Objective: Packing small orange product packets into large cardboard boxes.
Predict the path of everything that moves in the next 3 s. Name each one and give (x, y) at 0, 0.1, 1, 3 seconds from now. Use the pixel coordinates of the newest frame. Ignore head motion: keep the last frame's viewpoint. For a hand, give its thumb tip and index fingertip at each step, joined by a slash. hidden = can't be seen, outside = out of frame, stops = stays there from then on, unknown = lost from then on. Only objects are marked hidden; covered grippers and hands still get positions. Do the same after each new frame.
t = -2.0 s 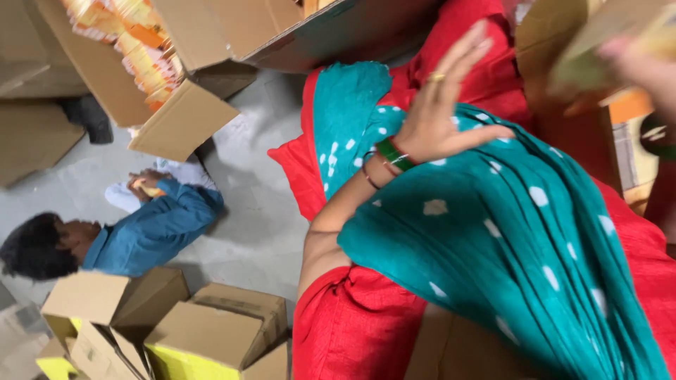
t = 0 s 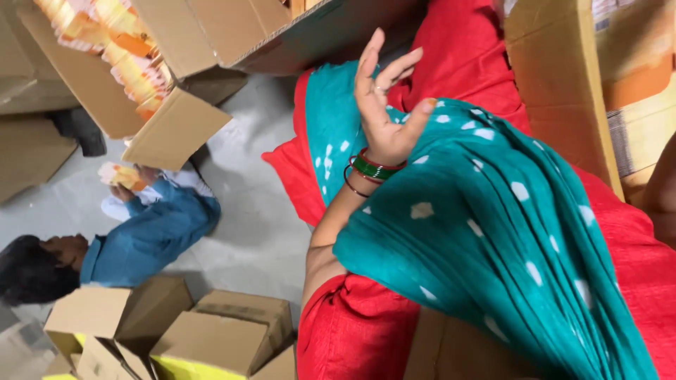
small orange product packet: (634, 58) (634, 58) (468, 88) hidden
left hand: (439, 108)/(375, 53) (439, 100)/(386, 52) (471, 118)/(406, 47) (435, 107)/(370, 50)

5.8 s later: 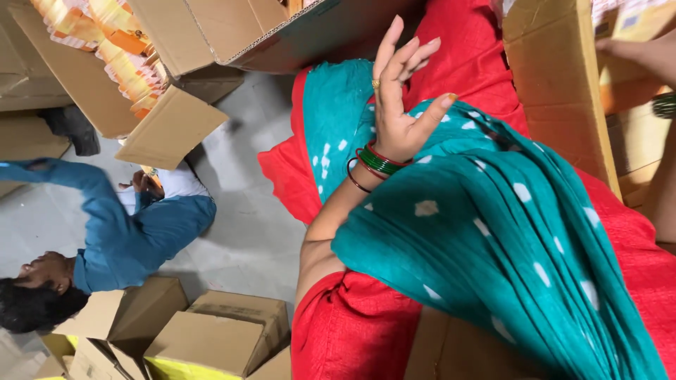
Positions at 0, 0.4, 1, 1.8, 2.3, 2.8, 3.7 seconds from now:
small orange product packet: (637, 47) (509, 56) (465, 108) hidden hidden hidden hidden
small orange product packet: hidden hidden hidden hidden (623, 27) (625, 42) (461, 112)
left hand: (449, 94)/(410, 41) (480, 118)/(430, 39) (456, 104)/(398, 42) (465, 138)/(396, 50) (455, 112)/(402, 51) (471, 123)/(449, 56) (443, 108)/(385, 46)
right hand: (605, 42)/(613, 37) (502, 70)/(526, 30) (485, 74)/(507, 37) unknown

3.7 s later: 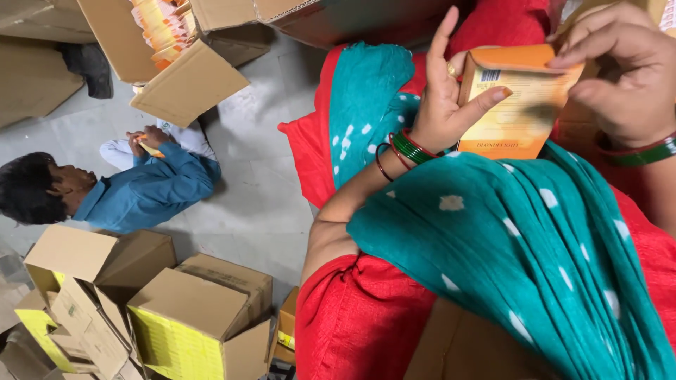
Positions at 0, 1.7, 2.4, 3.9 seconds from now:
small orange product packet: hidden outside hidden (504, 105)
left hand: (496, 95)/(449, 18) (510, 92)/(479, 22) (523, 98)/(513, 37) (500, 93)/(457, 25)
right hand: (558, 73)/(577, 51) (636, 67)/outside unknown

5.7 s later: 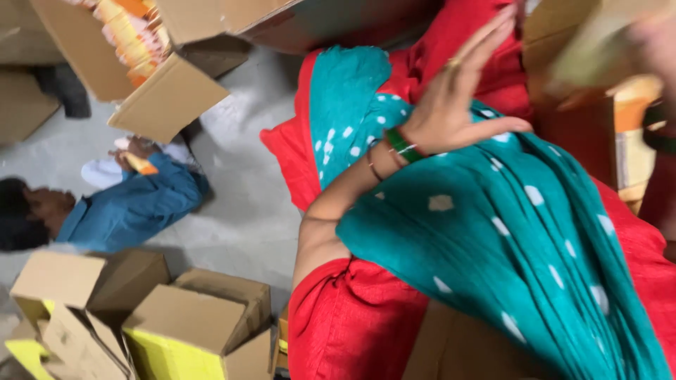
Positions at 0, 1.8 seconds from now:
left hand: (522, 121)/(506, 36) outside
right hand: (626, 60)/(630, 44) (619, 52)/(666, 18)

